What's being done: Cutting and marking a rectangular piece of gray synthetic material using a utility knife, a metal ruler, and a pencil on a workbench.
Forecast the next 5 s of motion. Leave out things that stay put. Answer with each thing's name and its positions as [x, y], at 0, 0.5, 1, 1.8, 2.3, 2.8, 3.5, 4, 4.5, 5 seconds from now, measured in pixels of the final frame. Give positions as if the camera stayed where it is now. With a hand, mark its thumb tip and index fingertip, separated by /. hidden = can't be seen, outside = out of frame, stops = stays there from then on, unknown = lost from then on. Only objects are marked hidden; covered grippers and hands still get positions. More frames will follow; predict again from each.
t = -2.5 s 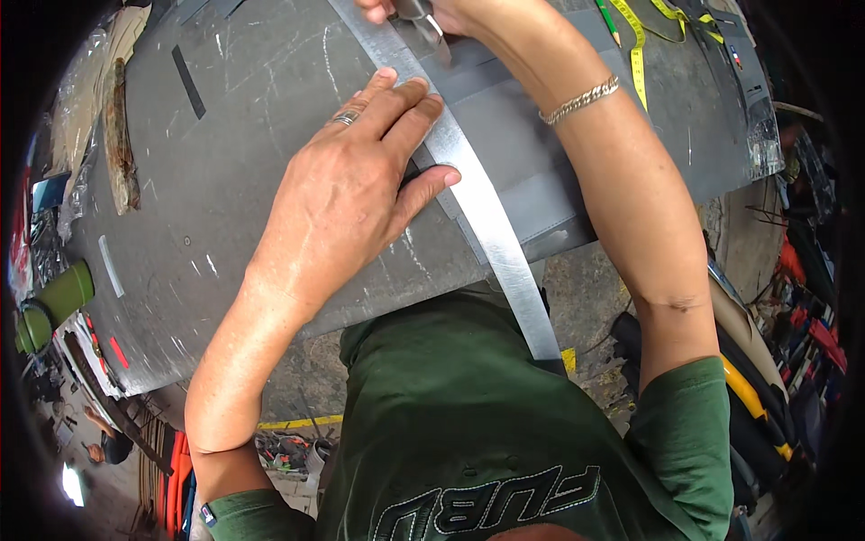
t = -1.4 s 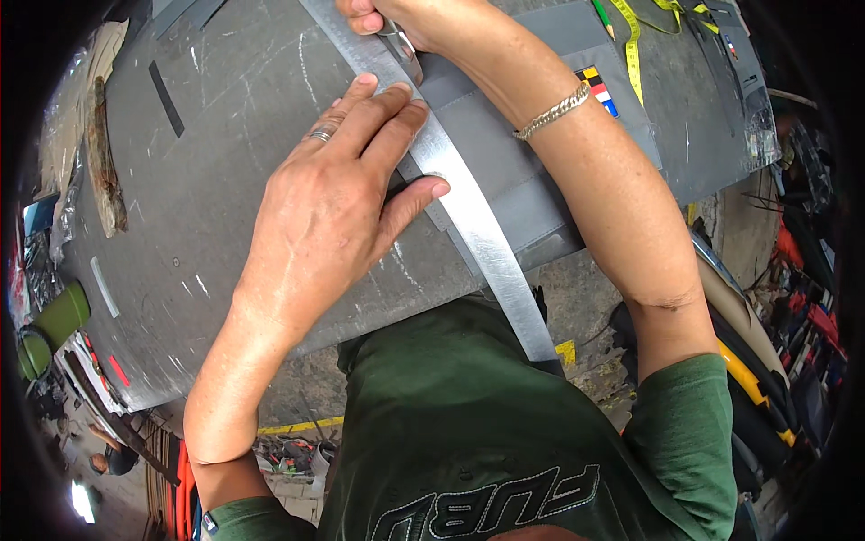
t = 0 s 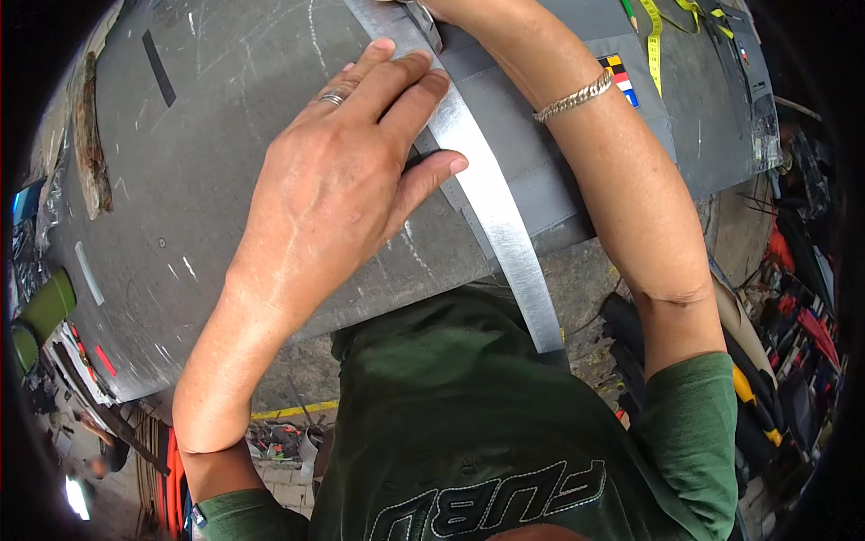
long metal ruler: [474, 162] [478, 165] [487, 168] outside [683, 42] stops
red and black utility knife: [423, 22] [423, 18] [546, 9] [666, 33] [703, 62] stops
gray panel with flag patch: [527, 142] [535, 144] [561, 124] [523, 124] [380, 158] [385, 155] [386, 181] [425, 157] [447, 169] [445, 169]
left hand: [454, 159]/[438, 83] [457, 153]/[441, 77] [459, 139]/[433, 71] [482, 207]/[489, 119] [323, 190]/[332, 122] [327, 181]/[341, 103] [483, 130]/[481, 88] [198, 24]/[224, 19] outside outside

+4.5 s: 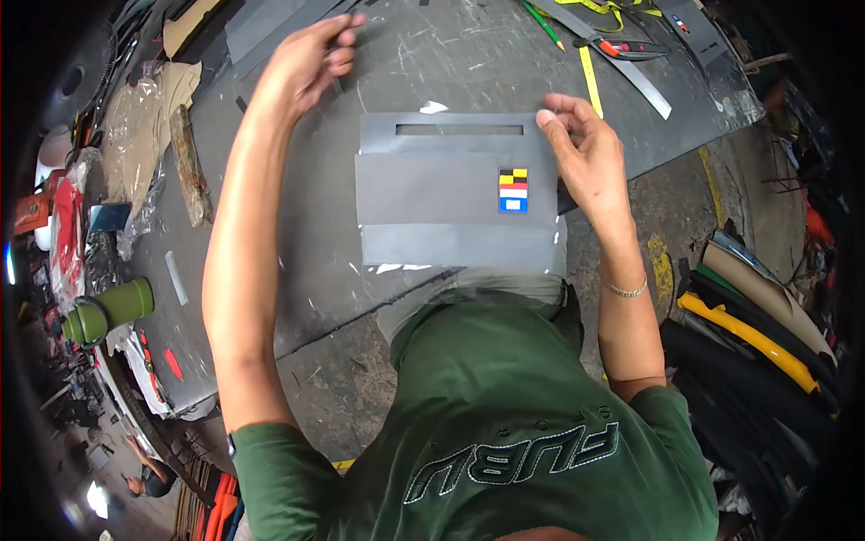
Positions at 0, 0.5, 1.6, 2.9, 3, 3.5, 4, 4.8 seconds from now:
long metal ruler: [599, 41] [599, 41] outside [662, 78] [673, 87] [487, 177] [509, 173] [505, 179]
red and black utility knife: [626, 50] [626, 50] [647, 59] [749, 200] [755, 213] [582, 299] [589, 285] [581, 264]
gray panel with flag patch: [457, 189] [453, 188] [365, 148] [389, 149] [402, 155] [430, 162] [431, 171] [443, 180]
left hand: [346, 20]/[363, 24] [453, 28]/outside [385, 175]/[361, 131] [403, 179]/[367, 107] [424, 182]/[374, 112] [459, 185]/[394, 117] [466, 163]/[409, 97] [482, 162]/[449, 94]
right hand: [544, 117]/[551, 104] [550, 124]/[551, 111] [636, 62]/[645, 53] unknown

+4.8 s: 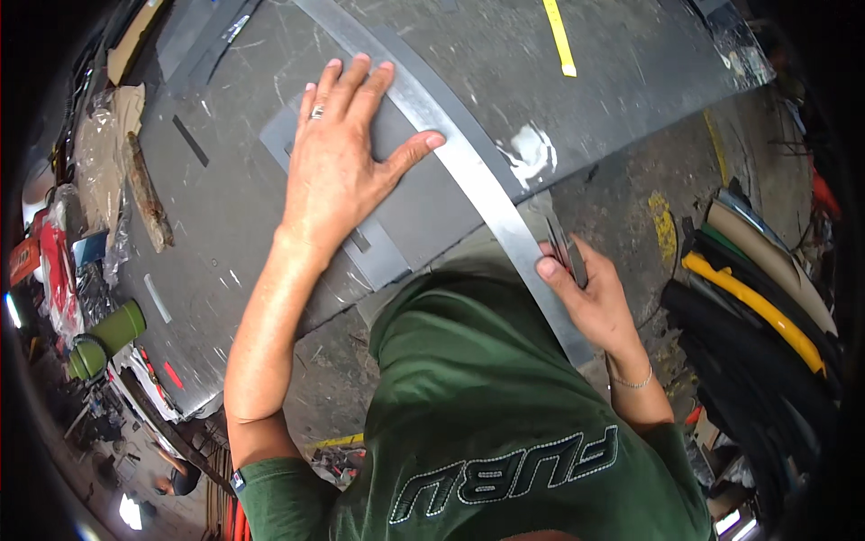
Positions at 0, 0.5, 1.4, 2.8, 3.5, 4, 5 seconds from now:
long metal ruler: [462, 162] [467, 169] [466, 173] [466, 170] [451, 145] stops
red and black utility knife: [565, 250] [544, 204] [536, 192] [540, 188] [548, 196] [549, 202] [552, 206]
left hand: [437, 142]/[391, 68] [445, 152]/[380, 67] [437, 147]/[381, 64] [444, 155]/[376, 67] [445, 153]/[377, 71] [445, 159]/[380, 73] [443, 162]/[383, 73]
right hand: [542, 266]/[544, 254] [517, 221]/[518, 213] [509, 216]/[511, 213] [514, 213]/[512, 212] [521, 214]/[521, 219] [520, 222]/[520, 228] [522, 224]/[521, 230]

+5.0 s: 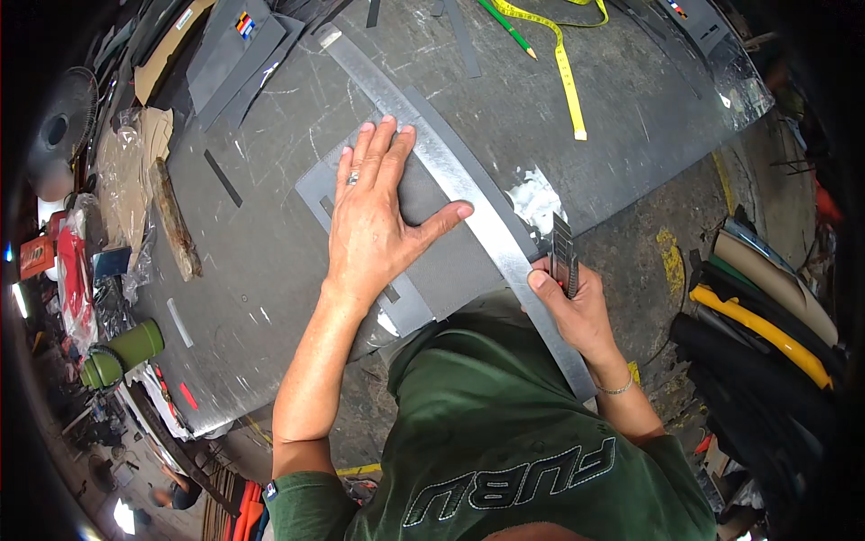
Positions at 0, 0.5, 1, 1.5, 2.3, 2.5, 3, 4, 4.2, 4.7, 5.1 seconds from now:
long metal ruler: [472, 203] [478, 212] [485, 224] [483, 222] [483, 216] [490, 224] [493, 230] [492, 228] stops
red and black utility knife: [564, 258] [560, 244] [555, 243] [557, 242] [557, 240] [558, 238] [549, 223] [546, 221] [546, 221] [547, 223] [549, 231]
right hand: [536, 275]/[535, 280] [534, 266]/[531, 269] [531, 266]/[526, 269] [532, 268]/[527, 269] [532, 265]/[532, 266] [532, 262]/[529, 261] [525, 250]/[519, 248] [525, 250]/[519, 250] [525, 251]/[519, 250] [525, 254]/[521, 253] [529, 259]/[526, 257]

